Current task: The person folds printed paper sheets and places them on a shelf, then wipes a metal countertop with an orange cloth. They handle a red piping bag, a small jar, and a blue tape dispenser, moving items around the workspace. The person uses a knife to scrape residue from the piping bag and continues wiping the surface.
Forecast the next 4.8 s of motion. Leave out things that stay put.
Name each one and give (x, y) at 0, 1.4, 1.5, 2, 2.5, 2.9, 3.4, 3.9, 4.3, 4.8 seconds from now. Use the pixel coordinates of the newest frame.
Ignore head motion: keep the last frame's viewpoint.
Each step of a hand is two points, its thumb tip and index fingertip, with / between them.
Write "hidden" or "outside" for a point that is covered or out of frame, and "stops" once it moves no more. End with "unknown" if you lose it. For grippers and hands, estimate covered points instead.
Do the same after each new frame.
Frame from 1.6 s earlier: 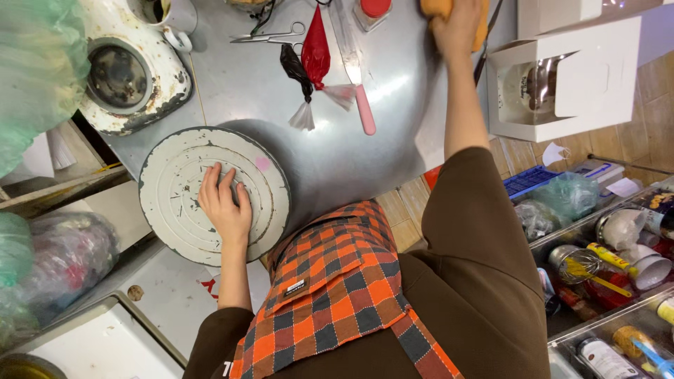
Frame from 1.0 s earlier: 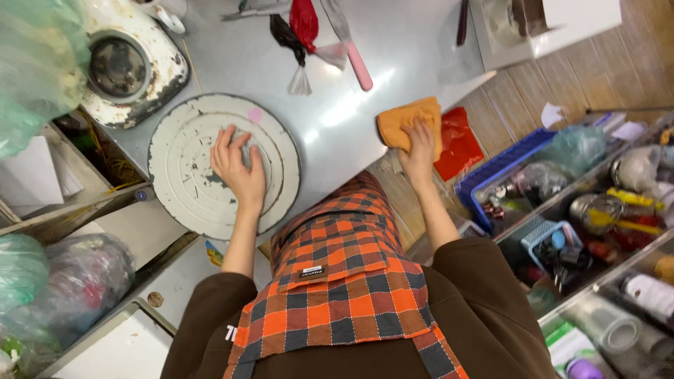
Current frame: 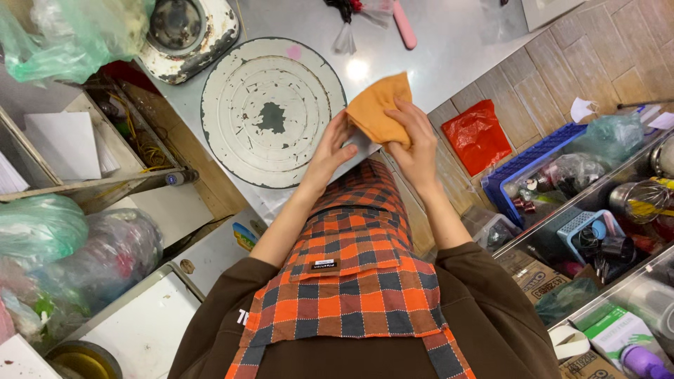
orange cloth: (381, 109) (385, 86) stops
small jar with red lid: outside outside outside outside outside outside outside (414, 216) (445, 250) (525, 313)
left hand: (356, 148)/(345, 112) (359, 86)/(346, 74) (351, 82)/(339, 71) (349, 74)/(340, 64) (357, 78)/(349, 68) (355, 82)/(347, 71) (391, 108)/(389, 88) (410, 237)/(415, 193) (435, 269)/(441, 235) (500, 319)/(541, 303)
right hand: (391, 140)/(389, 112) outside outside outside outside outside outside (405, 221)/(427, 200) (439, 249)/(462, 241) (524, 298)/(536, 305)

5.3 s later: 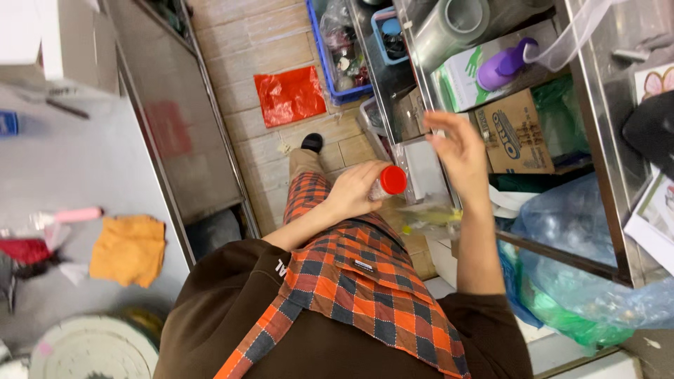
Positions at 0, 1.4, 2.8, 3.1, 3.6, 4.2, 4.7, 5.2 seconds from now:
small jar with red lid: (388, 183) outside hidden hidden hidden hidden hidden hidden
white ribbon spool: hidden outside outside outside outside outside (626, 0) (626, 0)
left hand: (381, 201)/(389, 164) outside outside outside (543, 18)/outside outside outside outside
right hand: (431, 135)/(433, 110) outside outside outside outside outside outside outside

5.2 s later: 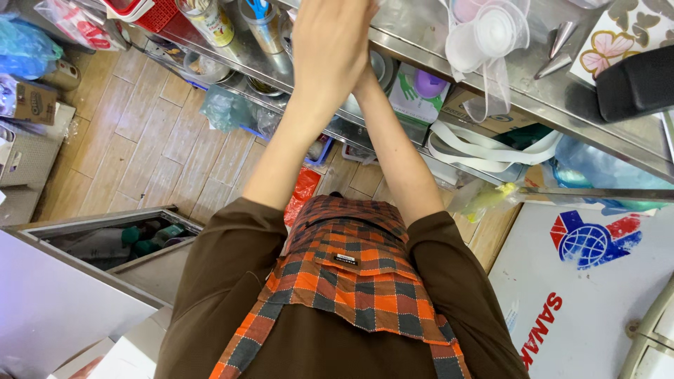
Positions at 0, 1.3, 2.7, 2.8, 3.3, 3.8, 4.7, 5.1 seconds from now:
small white paper scrap: hidden (437, 192) (429, 221) (424, 219) (446, 228) (465, 235) (355, 370) outside
left hand: (361, 20)/outside (433, 198)/(430, 183) (424, 228)/(411, 212) (418, 227)/(405, 211) (443, 236)/(429, 214) (466, 259)/(464, 247) outside outside
right hand: (327, 36)/(336, 8) (471, 132)/(472, 129) (523, 63)/(537, 51) (497, 128)/(509, 122) (453, 225)/(453, 216) (458, 229)/(458, 214) (355, 353)/(344, 348) outside

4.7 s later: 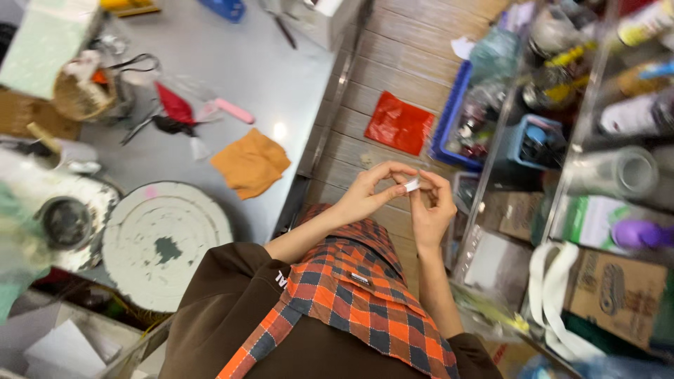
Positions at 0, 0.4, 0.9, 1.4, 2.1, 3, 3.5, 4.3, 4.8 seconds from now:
small white paper scrap: (412, 184) (348, 177) (390, 155) (543, 196) (669, 296) hidden hidden hidden hidden
left hand: (405, 191)/(412, 173) (342, 179)/(351, 169) (384, 159)/(399, 145) (533, 193)/(564, 189) (660, 281)/outside outside outside (509, 370)/(516, 378) outside
right hand: (412, 185)/(422, 173) (353, 177)/(361, 170) (398, 152)/(405, 156) (544, 190)/(565, 188) (644, 279)/(640, 281) (647, 247)/(656, 246) (593, 243)/(596, 243) (492, 364)/(497, 370) outside

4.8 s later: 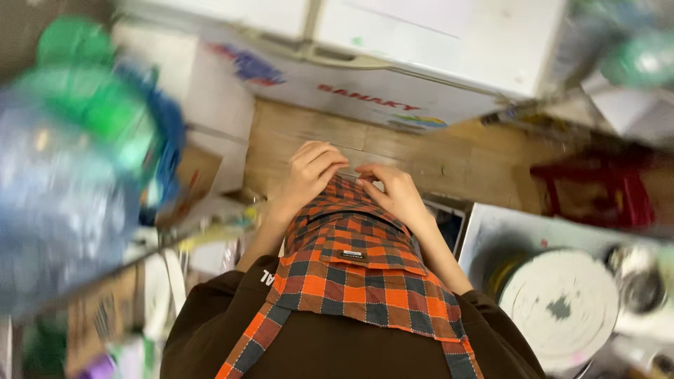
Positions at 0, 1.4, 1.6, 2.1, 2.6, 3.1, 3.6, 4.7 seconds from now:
red and black piping bags: (514, 376) (514, 376) (508, 358) (523, 357) (525, 323) (521, 330) (519, 344) (514, 355)
left hand: (343, 162)/(342, 160) (477, 288)/(483, 289) (479, 296)/(485, 297) (501, 315)/(508, 318) (520, 323)/(556, 337) (536, 339)/(560, 343) (553, 335)/(569, 338) (562, 336)/(591, 341)
right hand: (361, 182)/(359, 170) (497, 354)/(509, 374) (495, 340)/(509, 371) (506, 352)/(513, 363) (495, 293)/(523, 300) (497, 302)/(515, 316) (500, 317)/(512, 328) (503, 331)/(512, 348)

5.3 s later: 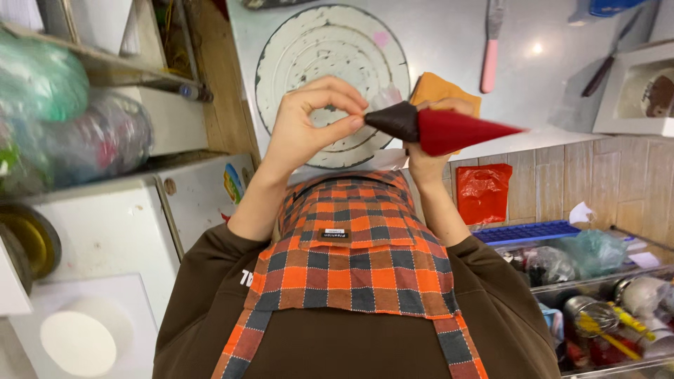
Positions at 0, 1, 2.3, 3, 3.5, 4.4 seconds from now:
red and black piping bags: (427, 126) (465, 174) (551, 79) stops
pink-handled spatula knife: (492, 38) (492, 38) (512, 51) (539, 47) stops
metal scissors: outside outside outside outside outside (424, 116)
left hand: (357, 123)/(357, 115) (432, 181)/(442, 164) (384, 161)/(386, 140) (366, 122)/(371, 113) (367, 120)/(371, 113) (434, 86)/(430, 83)
right hand: (405, 128)/(433, 111) (451, 173)/(446, 176) (498, 89)/(503, 63) outside (441, 24)/(451, 14) (422, 147)/(398, 130)

